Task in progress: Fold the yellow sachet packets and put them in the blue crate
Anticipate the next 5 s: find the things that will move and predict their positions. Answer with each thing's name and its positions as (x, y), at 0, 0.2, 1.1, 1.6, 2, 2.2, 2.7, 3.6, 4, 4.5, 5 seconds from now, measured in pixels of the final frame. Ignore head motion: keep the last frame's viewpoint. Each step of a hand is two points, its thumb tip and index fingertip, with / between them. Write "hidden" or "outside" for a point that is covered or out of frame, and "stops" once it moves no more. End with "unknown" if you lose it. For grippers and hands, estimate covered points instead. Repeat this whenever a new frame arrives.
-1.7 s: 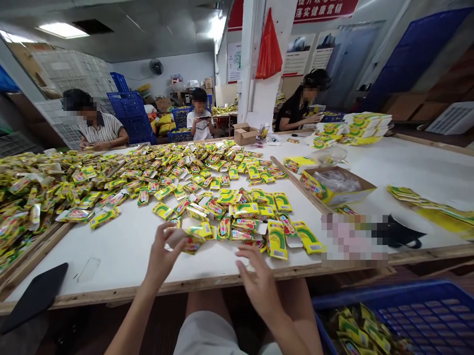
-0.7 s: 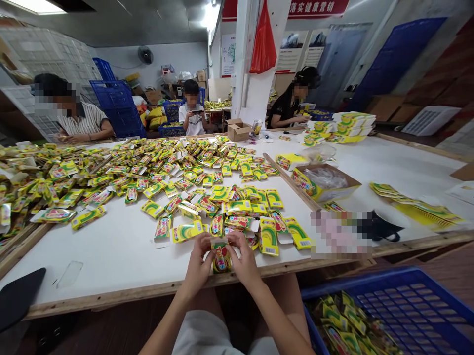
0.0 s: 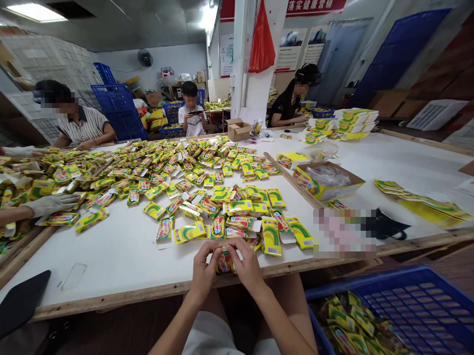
yellow sachet packet: (190, 233) (190, 233) (205, 239) (214, 242) (217, 258) (215, 259) (213, 262) (214, 260) hidden hidden hidden
yellow sachet packet: hidden hidden (190, 232) (190, 232) (190, 232) (190, 232) (190, 232) (190, 232) (196, 235) (211, 262) (210, 260)
left hand: (221, 249)/(223, 247) (222, 257)/(224, 255) (187, 240)/(193, 236) (207, 245)/(215, 235) (215, 258)/(210, 240) (212, 253)/(213, 244) (210, 248)/(212, 246) (210, 251)/(213, 247) (194, 240)/(198, 226) (206, 253)/(205, 242) (209, 250)/(212, 245)
right hand: (228, 245)/(225, 248) (230, 255)/(224, 252) (289, 260)/(281, 256) (233, 256)/(227, 248) (225, 248)/(223, 238) (222, 247)/(216, 242) (215, 249)/(214, 247) (217, 248)/(213, 247) (326, 272)/(326, 269) (222, 254)/(221, 245) (219, 247)/(213, 246)

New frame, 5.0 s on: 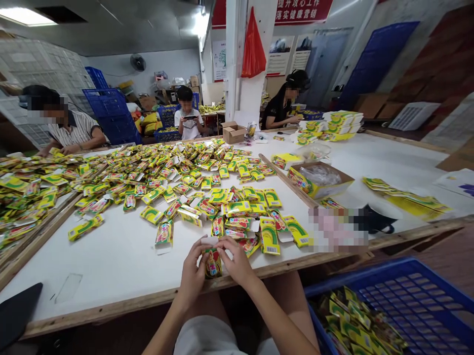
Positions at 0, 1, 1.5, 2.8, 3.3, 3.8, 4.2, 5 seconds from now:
yellow sachet packet: (164, 234) (164, 234) (166, 233) (217, 260) (216, 263) (236, 261) hidden hidden
yellow sachet packet: (218, 227) (218, 227) (218, 227) (218, 227) (218, 227) (218, 227) (218, 228) (214, 264)
left hand: (209, 253)/(212, 248) (208, 257)/(210, 251) (168, 237)/(156, 227) (211, 251)/(211, 243) (212, 248)/(212, 247) (212, 250)/(213, 241) (223, 235)/(217, 223) (212, 252)/(214, 248)
right hand: (220, 249)/(213, 248) (216, 252)/(212, 252) (298, 262)/(294, 262) (223, 245)/(219, 242) (217, 244)/(214, 245) (244, 256)/(238, 253) (313, 277)/(308, 271) (219, 252)/(212, 247)

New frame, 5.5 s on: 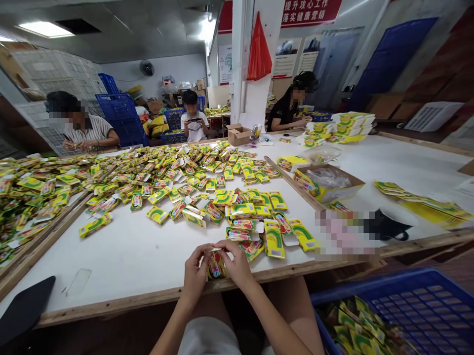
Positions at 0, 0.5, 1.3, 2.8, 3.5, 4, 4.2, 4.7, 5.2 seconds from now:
yellow sachet packet: (238, 235) (238, 235) (238, 235) (238, 235) (239, 236) (216, 260) (215, 262) (213, 264) (213, 268)
left hand: (210, 253)/(212, 248) (213, 249)/(214, 249) (213, 256)/(214, 252) (218, 260)/(219, 257) (217, 259)/(217, 255) (214, 257)/(208, 239) (211, 259)/(207, 245) (208, 256)/(205, 246) (209, 259)/(211, 253)
right hand: (219, 251)/(214, 248) (218, 245)/(215, 248) (219, 252)/(215, 251) (221, 258)/(216, 255) (249, 234)/(249, 231) (228, 250)/(222, 251) (225, 254)/(223, 245) (220, 249)/(217, 239) (215, 257)/(212, 255)

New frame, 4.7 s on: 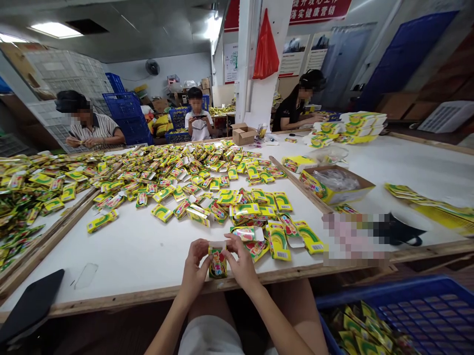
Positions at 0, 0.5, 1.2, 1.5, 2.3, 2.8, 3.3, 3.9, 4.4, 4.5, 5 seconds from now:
yellow sachet packet: (217, 262) (217, 266) (216, 263) (213, 255) (214, 271) (214, 272) (214, 273) (224, 280) (244, 274) (248, 273) (360, 295)
left hand: (212, 254)/(209, 244) (213, 258)/(216, 251) (213, 265)/(215, 253) (207, 276)/(215, 274) (208, 255)/(209, 248) (203, 252)/(210, 250) (199, 251)/(211, 251) (224, 259)/(221, 257) (232, 254)/(238, 248) (235, 256)/(239, 246) (266, 260)/(265, 251)
right hand: (225, 248)/(221, 238) (219, 256)/(217, 254) (223, 262)/(216, 259) (236, 255)/(231, 248) (220, 252)/(223, 263) (218, 266)/(226, 267) (223, 259)/(225, 262) (229, 266)/(223, 256) (242, 297)/(241, 267) (247, 296)/(245, 269) (387, 311)/(372, 294)

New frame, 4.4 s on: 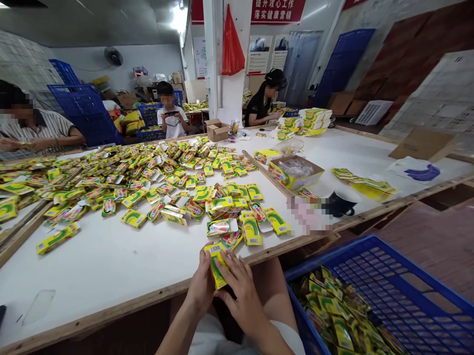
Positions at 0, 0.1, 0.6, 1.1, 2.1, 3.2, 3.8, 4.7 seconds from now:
yellow sachet packet: (217, 265) (220, 264) (308, 263) hidden hidden hidden hidden hidden
yellow sachet packet: (218, 227) (218, 227) (218, 227) (209, 236) (196, 256) (192, 262) (191, 261) hidden
left hand: (206, 249)/(213, 242) (208, 250)/(214, 240) (237, 248)/(237, 240) (212, 241)/(203, 226) (192, 254)/(189, 239) (188, 244)/(189, 245) (189, 246)/(191, 246) (170, 233)/(177, 225)
right hand: (217, 287)/(214, 259) (221, 285)/(218, 260) (326, 271)/(318, 260) (248, 257)/(245, 249) (201, 241)/(194, 243) (191, 243)/(191, 243) (192, 244)/(192, 246) (268, 257)/(268, 255)

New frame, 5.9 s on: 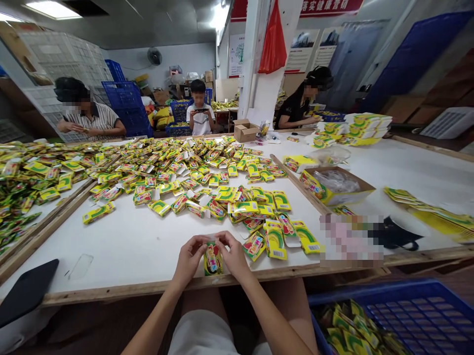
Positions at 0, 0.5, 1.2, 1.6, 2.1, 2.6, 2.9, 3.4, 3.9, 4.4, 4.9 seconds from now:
yellow sachet packet: (213, 258) (212, 259) (213, 259) (214, 259) (275, 273) hidden hidden hidden hidden hidden hidden
yellow sachet packet: (255, 246) (255, 246) (255, 246) (255, 246) (255, 246) (251, 249) (232, 247) (226, 258) (230, 259) (230, 261) hidden
left hand: (207, 245)/(208, 241) (210, 242)/(209, 240) (210, 245)/(210, 244) (208, 247)/(209, 245) (213, 249)/(215, 238) (244, 257)/(247, 239) (219, 248)/(222, 231) (221, 249)/(223, 247) (226, 244)/(228, 243) (226, 245)/(228, 243) (198, 214)/(204, 204)
right hand: (217, 241)/(214, 238) (214, 240)/(213, 241) (214, 241)/(216, 242) (214, 243)/(216, 245) (283, 264)/(276, 258) (279, 273)/(273, 270) (233, 248)/(235, 233) (228, 244)/(226, 241) (231, 243)/(228, 243) (231, 242)/(229, 243) (348, 289)/(343, 283)

